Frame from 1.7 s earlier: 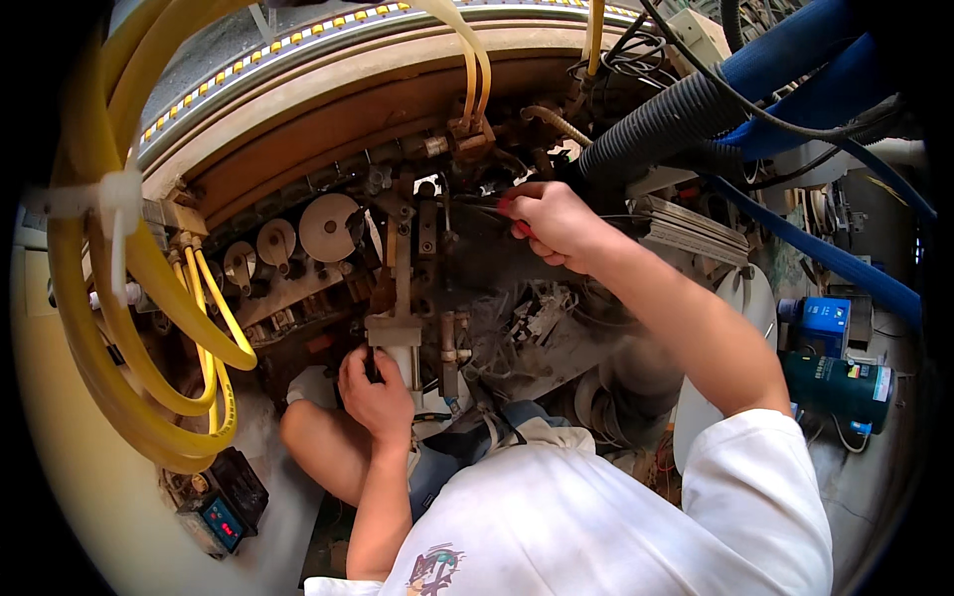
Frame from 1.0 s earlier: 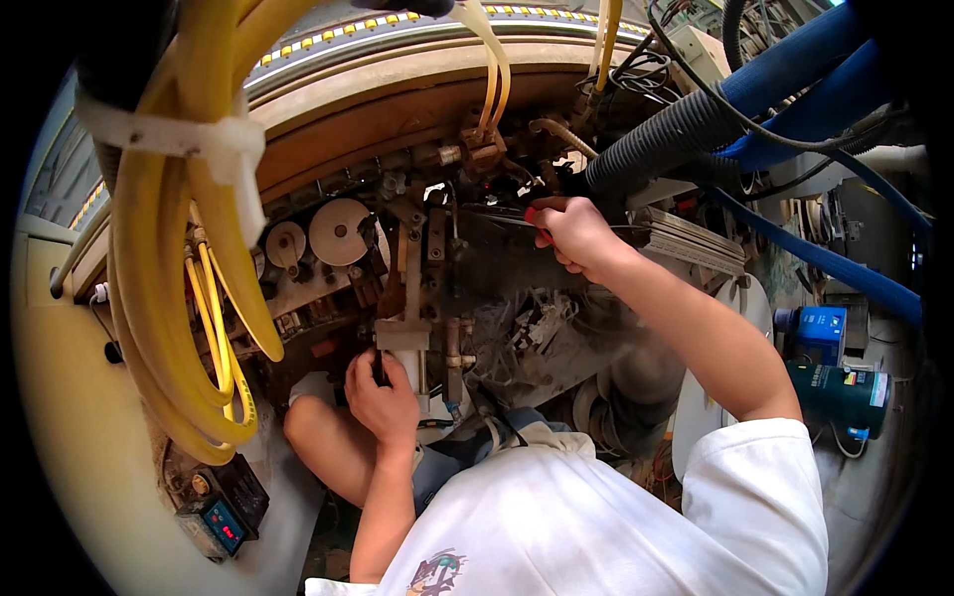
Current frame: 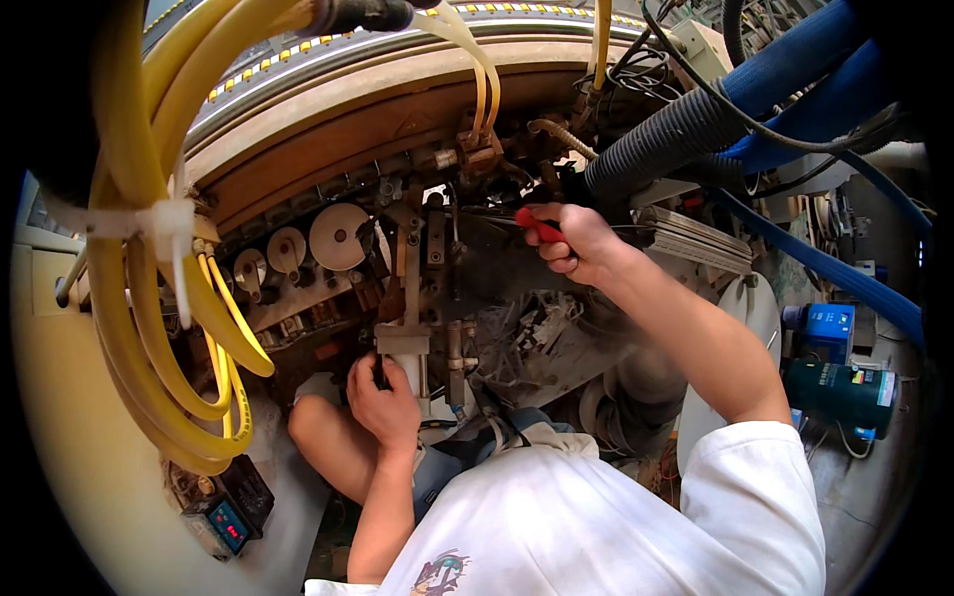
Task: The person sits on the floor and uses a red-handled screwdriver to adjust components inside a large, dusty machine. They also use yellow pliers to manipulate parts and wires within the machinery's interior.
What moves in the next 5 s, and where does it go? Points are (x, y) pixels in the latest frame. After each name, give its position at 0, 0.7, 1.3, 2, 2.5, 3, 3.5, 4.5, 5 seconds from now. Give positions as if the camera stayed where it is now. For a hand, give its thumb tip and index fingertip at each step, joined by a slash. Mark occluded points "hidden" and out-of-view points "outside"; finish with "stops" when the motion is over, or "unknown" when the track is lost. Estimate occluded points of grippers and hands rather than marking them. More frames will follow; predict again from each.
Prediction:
red-handled screwdriver: (526, 219) (571, 270) (700, 407) (701, 396) stops
yellow and black pliers: hidden hidden (478, 433) (478, 433) (431, 432) (577, 449) (543, 280) (496, 190) (512, 199)
left hand: (384, 361)/(374, 355) (380, 363)/(369, 358) (364, 351)/(348, 344) (363, 349)/(350, 348) (386, 466)/(369, 437) (520, 449)/(512, 435) (567, 258)/(579, 277) (515, 196)/(529, 204) (519, 189)/(537, 206)
right hand: (535, 214)/(523, 218) (584, 282)/(569, 260) (692, 414)/(697, 408) (631, 409)/(637, 391) (427, 428)/(421, 418) (564, 416)/(557, 401) (590, 273)/(587, 254) (540, 182)/(549, 173) (542, 184)/(553, 176)

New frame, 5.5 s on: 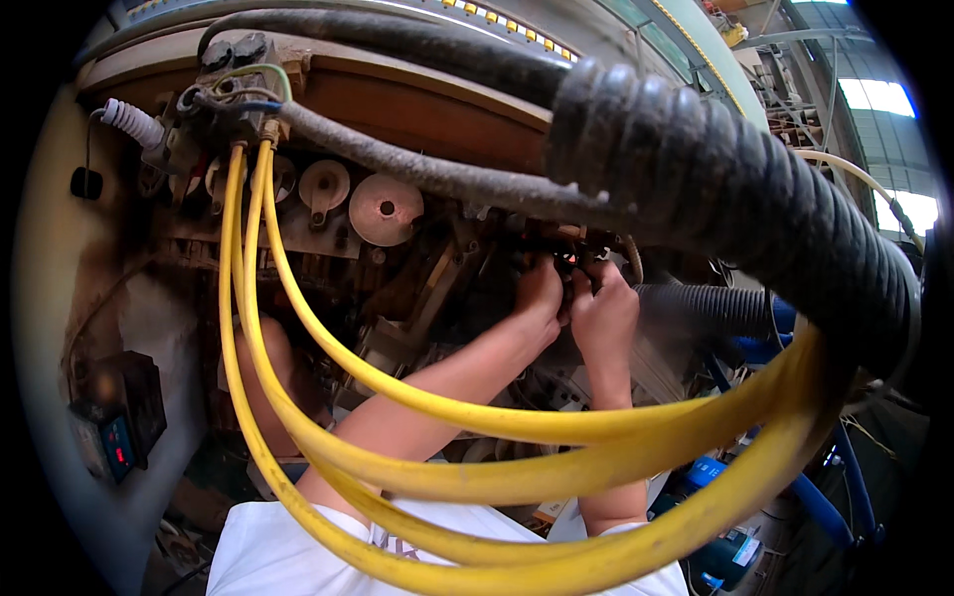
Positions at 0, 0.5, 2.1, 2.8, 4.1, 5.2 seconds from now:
yellow and black pliers: (568, 261) (576, 266) (579, 547) (582, 570) (566, 467) (495, 445)
left hand: (555, 252)/(570, 273) (560, 253)/(577, 263) (547, 537)/(594, 483) (509, 534)/(492, 524) (520, 404)/(505, 399) (474, 432)/(452, 417)
right hand: (585, 270)/(592, 267) (582, 286)/(588, 284) (528, 513)/(535, 493) (521, 525)/(536, 512) (561, 464)/(557, 453) (492, 435)/(476, 444)

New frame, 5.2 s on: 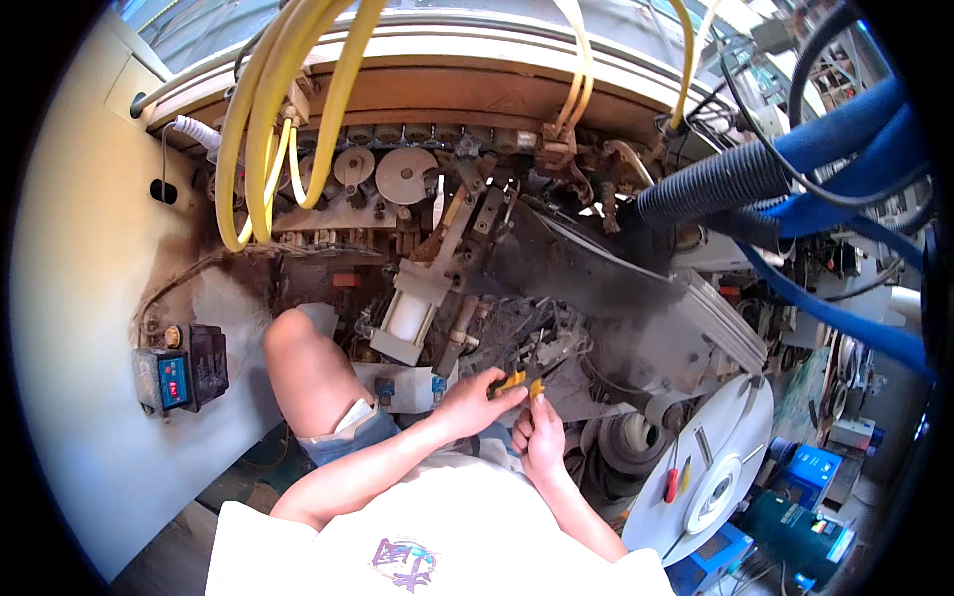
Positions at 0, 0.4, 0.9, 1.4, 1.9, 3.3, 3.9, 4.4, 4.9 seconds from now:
red-handled screwdriver: (672, 471) (672, 471) (672, 471) (672, 471) (672, 471) (543, 490) (674, 418) (622, 291) (683, 303)
yellow and black pliers: (525, 383) (519, 391) (495, 392) (479, 405) (442, 403) hidden hidden (399, 380) (399, 380)
left hand: (519, 388)/(501, 380) (511, 393)/(506, 400) (509, 409)/(504, 400) (485, 427)/(477, 413) (436, 408)/(434, 400) (447, 454)/(439, 438) (491, 376)/(477, 385) (550, 390)/(543, 385) (516, 334)/(500, 329)
right hand: (541, 393)/(524, 405) (524, 403)/(509, 414) (520, 431)/(521, 413) (650, 458)/(664, 451) (657, 460)/(663, 450) (553, 496)/(553, 484) (650, 424)/(652, 405) (602, 293)/(603, 286) (670, 317)/(666, 315)

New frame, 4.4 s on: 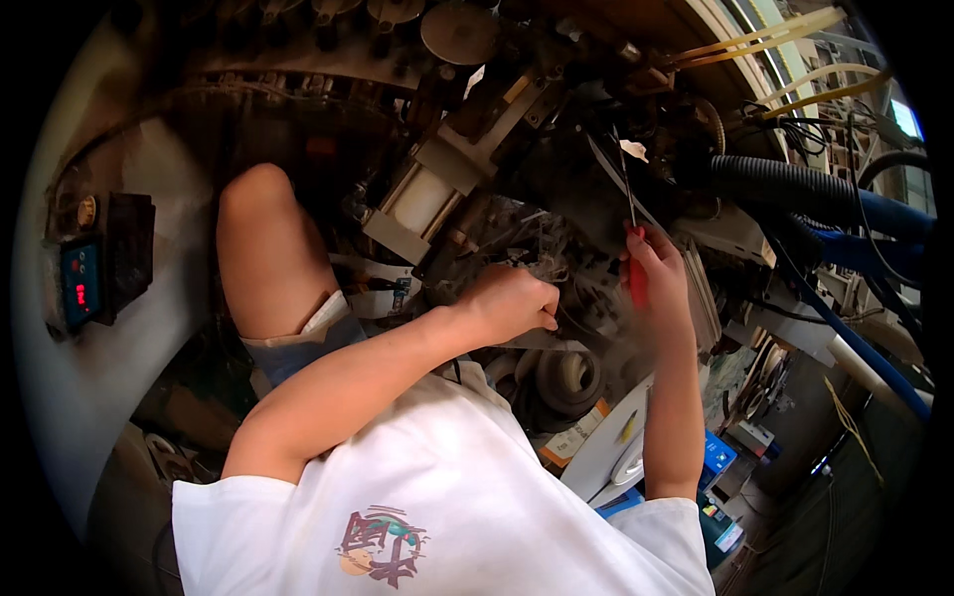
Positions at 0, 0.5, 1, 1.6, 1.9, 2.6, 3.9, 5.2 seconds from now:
red-handled screwdriver: (635, 235) (674, 265) (660, 219) (640, 166) (639, 159) (638, 160) (643, 176) (649, 179)
left hand: (552, 320)/(543, 313) (554, 252)/(535, 242) (477, 312)/(439, 303) (422, 277)/(399, 283) (423, 269)/(421, 266) (437, 310)/(446, 285) (397, 271)/(410, 218) (404, 266)/(413, 220)
right hand: (635, 233)/(627, 225) (673, 276)/(665, 272) (662, 214)/(662, 217) (640, 171)/(646, 187) (641, 169)/(645, 191) (639, 168)/(640, 188) (646, 179)/(646, 180) (646, 182)/(647, 179)

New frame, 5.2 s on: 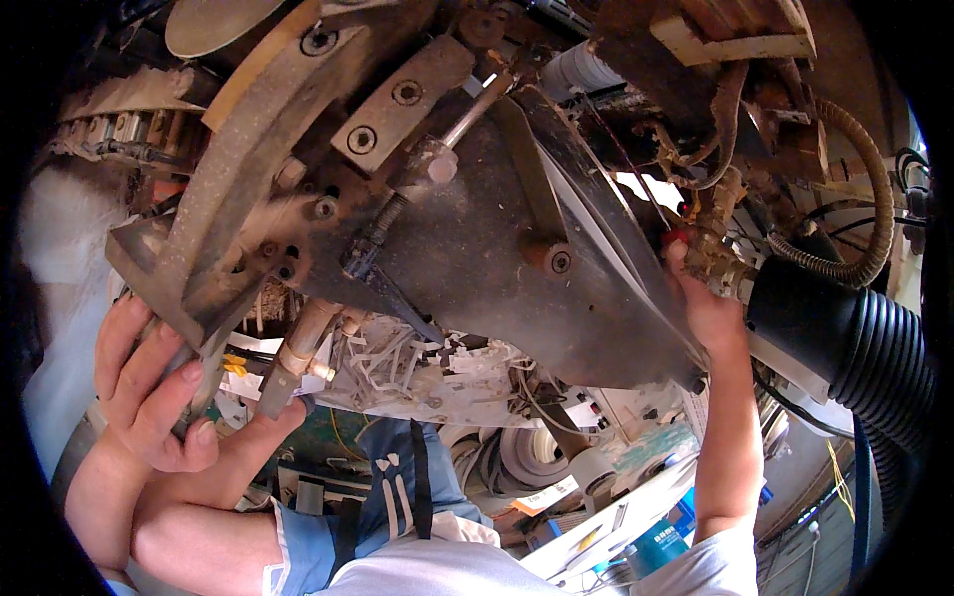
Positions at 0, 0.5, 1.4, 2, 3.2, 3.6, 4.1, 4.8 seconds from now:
red-handled screwdriver: (674, 235) (674, 238) (672, 235) (669, 232) (517, 462) (509, 452) (481, 422) (512, 460)
left hand: (196, 419)/(186, 361) (199, 418)/(190, 361) (195, 419)/(186, 362) (193, 419)/(186, 364) (455, 393)/(441, 379) (426, 362)/(408, 344) (441, 351)/(438, 346) (440, 345)/(435, 344)
right hand: (670, 253)/(670, 244) (668, 252)/(670, 245) (666, 249)/(667, 247) (666, 253)/(670, 250) (511, 471)/(520, 457) (505, 459)/(508, 443) (482, 432)/(487, 407) (513, 470)/(516, 446)

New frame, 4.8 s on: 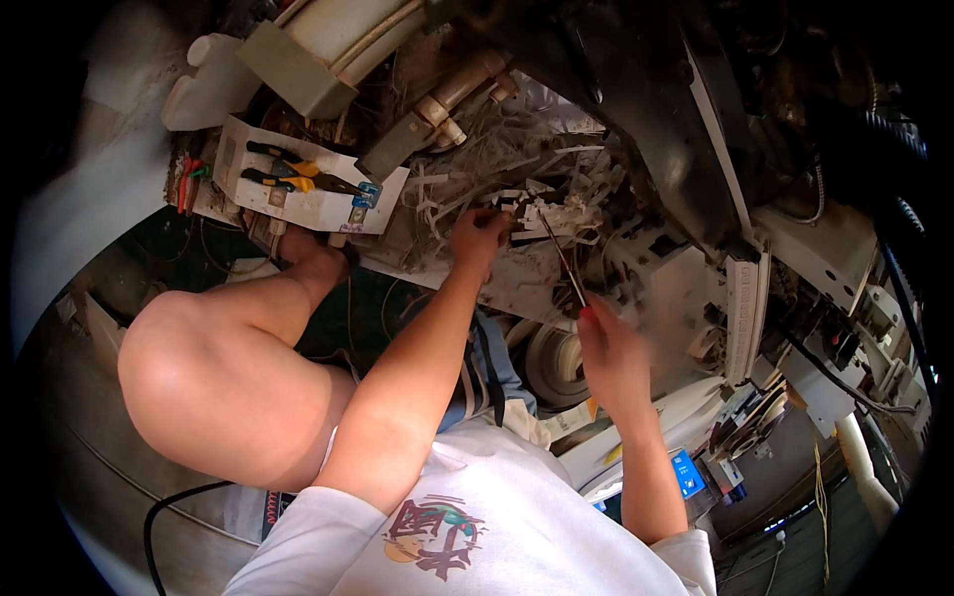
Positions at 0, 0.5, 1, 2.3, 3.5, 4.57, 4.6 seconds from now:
red-handled screwdriver: (586, 310) (632, 362) (762, 257) (703, 128) stops
left hand: (505, 212)/(497, 215) (495, 206)/(486, 210) (697, 268)/(693, 261) (382, 48)/(357, 39) (388, 86)/(327, 83) (390, 71)/(328, 85) (391, 70)/(327, 86)
right hand: (586, 321)/(590, 296) (629, 372)/(644, 344) (770, 261)/(758, 260) (720, 161)/(704, 138) (718, 162)/(716, 139) (717, 159)/(708, 141) (717, 159)/(708, 142)

